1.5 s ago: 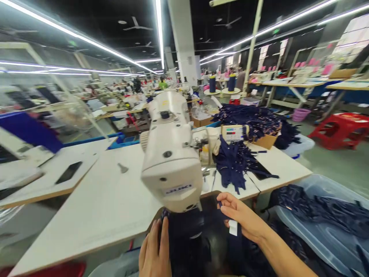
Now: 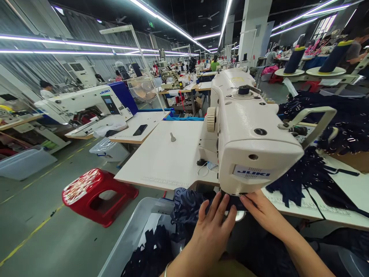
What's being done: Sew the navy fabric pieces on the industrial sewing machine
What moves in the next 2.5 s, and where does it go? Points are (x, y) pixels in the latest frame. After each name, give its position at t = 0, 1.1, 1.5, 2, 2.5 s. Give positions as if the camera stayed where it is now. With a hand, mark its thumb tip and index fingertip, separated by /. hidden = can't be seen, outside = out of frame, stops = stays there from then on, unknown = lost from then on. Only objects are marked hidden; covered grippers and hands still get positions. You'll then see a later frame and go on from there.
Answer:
right hand: (241, 196)/(234, 196) (241, 196)/(236, 199) (242, 196)/(239, 203) stops

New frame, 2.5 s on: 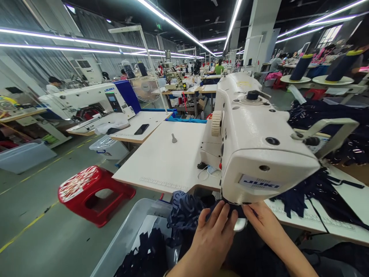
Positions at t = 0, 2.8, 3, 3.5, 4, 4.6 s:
navy patterned garment with straps: (196, 218) hidden (223, 255) (231, 255) (234, 259) (239, 262)
left hand: (232, 227)/(234, 213) (179, 201)/(180, 202) (232, 229)/(229, 233) (234, 238)/(238, 242) (234, 238)/(238, 242) (237, 242)/(240, 234)

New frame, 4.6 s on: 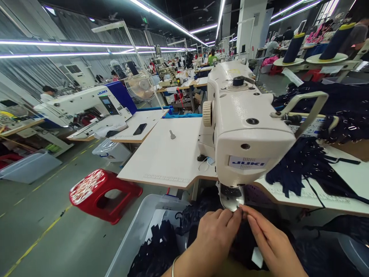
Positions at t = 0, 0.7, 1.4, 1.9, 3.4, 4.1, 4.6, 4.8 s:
navy patterned garment with straps: (239, 237) (239, 235) (239, 237) (241, 239) (241, 236) (240, 235) (225, 209) (225, 207)
left hand: (237, 221)/(240, 214) (240, 228)/(242, 229) (248, 232)/(246, 226) (247, 233)/(244, 236) (245, 239)/(247, 229) (239, 220)/(241, 219) (236, 219)/(241, 207) (233, 218)/(241, 209)
right hand: (250, 221)/(241, 207) (250, 227)/(244, 219) (249, 220)/(252, 234) (250, 223)/(243, 223) (258, 239)/(256, 248) (244, 212)/(242, 212) (237, 193)/(240, 189) (241, 188)/(240, 186)

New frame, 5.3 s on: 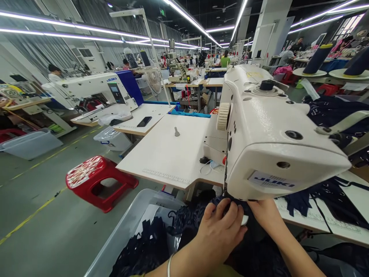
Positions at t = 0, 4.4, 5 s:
navy patterned garment with straps: hidden (273, 274) (247, 260)
left hand: (244, 225)/(243, 208) (247, 265)/outside (222, 223)/(227, 237)
right hand: (245, 192)/(236, 188) (288, 255)/(285, 258) (249, 254)/(243, 233)

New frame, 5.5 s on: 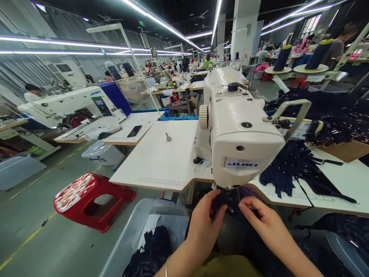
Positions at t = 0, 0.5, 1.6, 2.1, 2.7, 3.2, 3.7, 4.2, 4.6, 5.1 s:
left hand: (223, 207)/(220, 195) (226, 216)/(229, 205) (228, 219)/(231, 204) (226, 216)/(232, 202) (229, 215)/(232, 202) (227, 213)/(229, 200) (235, 220)/(231, 198) (235, 217)/(231, 198) (235, 216)/(231, 198) (234, 214)/(231, 198)
right hand: (242, 206)/(240, 210) (245, 201)/(240, 190) (239, 192)/(244, 197) (236, 192)/(232, 192) (238, 195)/(229, 187) (236, 191)/(236, 202) (236, 191)/(233, 199) (234, 191)/(228, 194) (235, 191)/(230, 194) (235, 190)/(231, 196)

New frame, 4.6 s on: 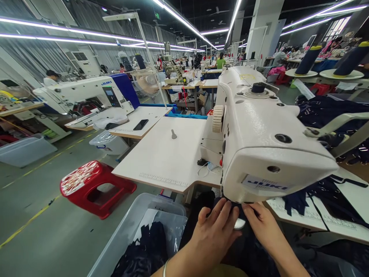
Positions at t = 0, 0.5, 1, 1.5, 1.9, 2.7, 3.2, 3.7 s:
navy patterned garment with straps: (250, 245) (250, 245) (249, 243) (248, 242) (247, 241) (235, 231) (248, 245) (245, 242)
left hand: (240, 232)/(238, 211) (240, 229)/(237, 211) (239, 230)/(237, 210) (240, 232)/(234, 210) (240, 229)/(238, 211) (182, 199)/(187, 193) (230, 234)/(239, 219) (226, 231)/(234, 212)
right hand: (242, 203)/(235, 205) (242, 202)/(236, 207) (243, 203)/(236, 205) (242, 203)/(235, 204) (246, 203)/(240, 194) (245, 211)/(244, 216) (247, 204)/(246, 205) (244, 199)/(246, 206)

